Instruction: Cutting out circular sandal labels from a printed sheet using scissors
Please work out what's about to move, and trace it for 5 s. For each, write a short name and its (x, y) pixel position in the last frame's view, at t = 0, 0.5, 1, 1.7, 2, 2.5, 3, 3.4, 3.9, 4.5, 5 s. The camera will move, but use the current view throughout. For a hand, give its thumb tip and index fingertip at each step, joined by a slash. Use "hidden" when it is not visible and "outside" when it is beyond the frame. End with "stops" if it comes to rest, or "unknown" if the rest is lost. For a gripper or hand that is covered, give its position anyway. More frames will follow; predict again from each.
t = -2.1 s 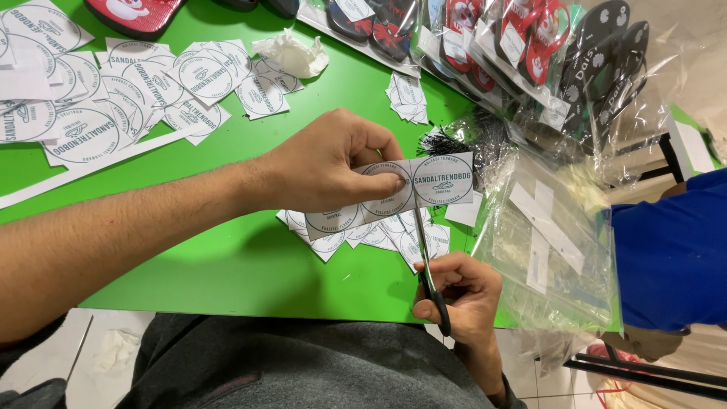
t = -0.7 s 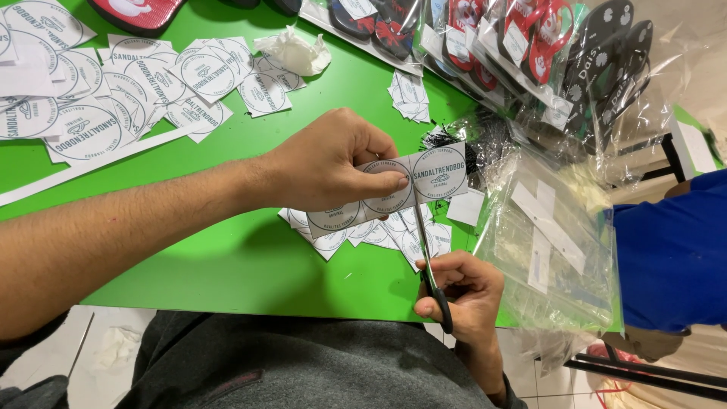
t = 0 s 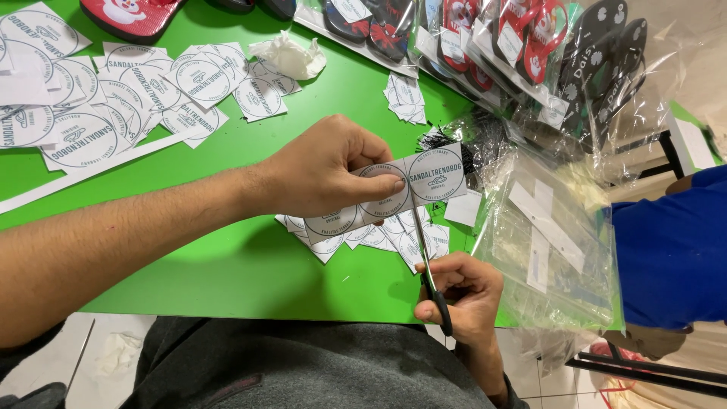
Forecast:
short strip of printed labels: (385, 191) (385, 195) (385, 199) (385, 199) (386, 202) (387, 206) (388, 206) (390, 212) stops
left hand: (399, 183)/(371, 201) (399, 188)/(370, 205) (401, 197)/(378, 212) (401, 194)/(374, 209) (402, 197)/(378, 215) (403, 199)/(381, 218) (407, 200)/(384, 218) (408, 204)/(391, 221) (407, 192)/(362, 211) (396, 190)/(398, 214) (395, 192)/(391, 218)

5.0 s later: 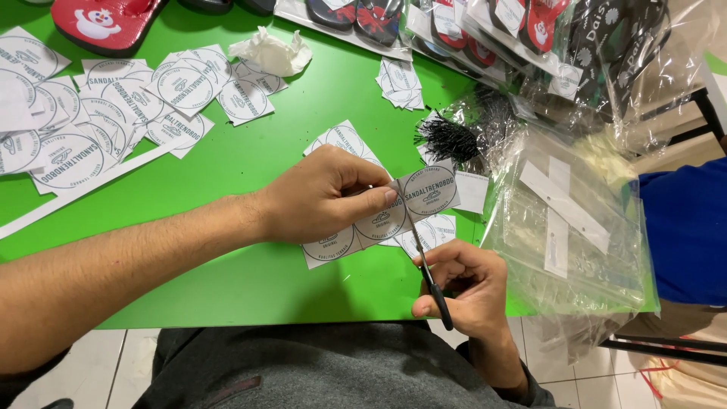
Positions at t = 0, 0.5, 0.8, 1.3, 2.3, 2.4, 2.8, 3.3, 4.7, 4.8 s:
black-handled scissors: (424, 266) (423, 264) (424, 264) (424, 261) (489, 251) (500, 251) (430, 267) (421, 262) (422, 253) (422, 253)
short strip of printed labels: (381, 214) (380, 212) (378, 212) (357, 225) (393, 264) (402, 248) (386, 147) (393, 154) (400, 170) (401, 170)
left hand: (385, 188)/(384, 216) (386, 185)/(384, 209) (385, 185)/(386, 210) (385, 196)/(393, 210) (387, 271)/(400, 260) (387, 256)/(400, 243) (380, 158)/(376, 151) (387, 167)/(381, 161) (397, 191)/(387, 174) (399, 190)/(388, 174)
right hand: (413, 304)/(423, 261) (416, 302)/(422, 258) (415, 301)/(421, 257) (415, 300)/(421, 257) (430, 260)/(464, 244) (443, 254)/(478, 239) (407, 310)/(424, 269) (400, 303)/(417, 262) (406, 296)/(419, 254) (405, 294)/(419, 254)

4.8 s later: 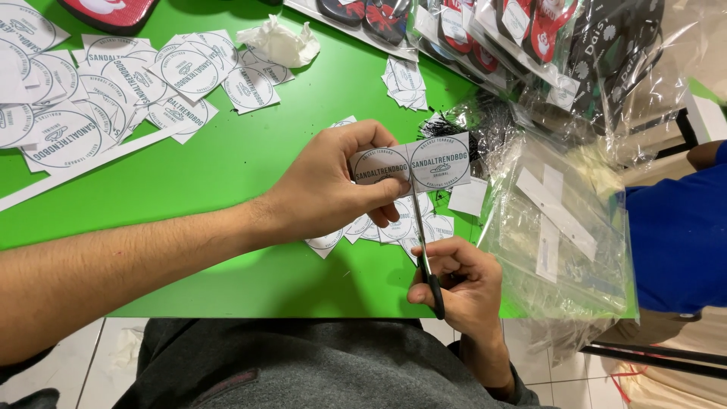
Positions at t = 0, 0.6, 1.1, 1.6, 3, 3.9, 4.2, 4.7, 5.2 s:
short strip of printed labels: (410, 167) (411, 167) (415, 170) (414, 173) (412, 179) (413, 186) (410, 186) (412, 187) (413, 193)
left hand: (407, 187)/(397, 171) (402, 170)/(385, 175) (405, 172)/(387, 180) (403, 174)/(385, 182) (406, 187)/(391, 196) (406, 191)/(394, 199) (406, 191)/(393, 199) (407, 194)/(394, 202) (405, 199)/(394, 207)
right hand: (405, 292)/(419, 253) (408, 293)/(423, 255) (411, 306)/(424, 259) stops

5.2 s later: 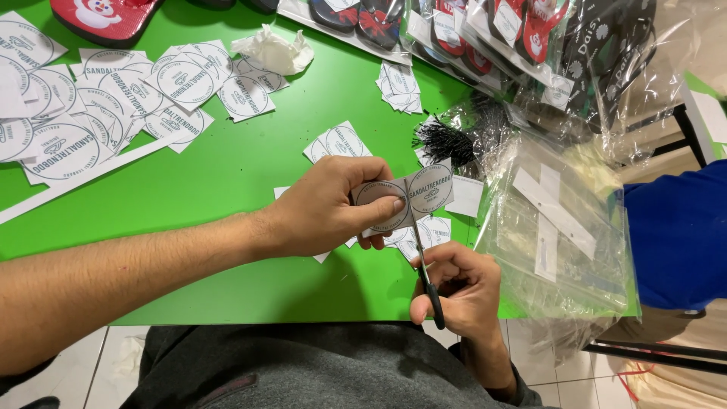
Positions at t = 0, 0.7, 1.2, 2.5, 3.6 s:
black-handled scissors: (421, 264) (422, 263) (462, 243) (454, 233) (460, 229)
short strip of printed labels: (406, 199) (385, 209) (357, 208) (326, 209) (326, 209)
long strip of printed labels: (342, 144) (342, 144) (342, 144) (342, 144) (392, 106)
left hand: (400, 204)/(390, 212) (402, 208)/(392, 214) (362, 204)/(358, 194) (349, 177)/(352, 127) (343, 90)/(340, 61)
right hand: (408, 313)/(420, 266) (410, 313)/(420, 267) (423, 270)/(447, 245) (423, 256)/(445, 232) (428, 252)/(449, 230)

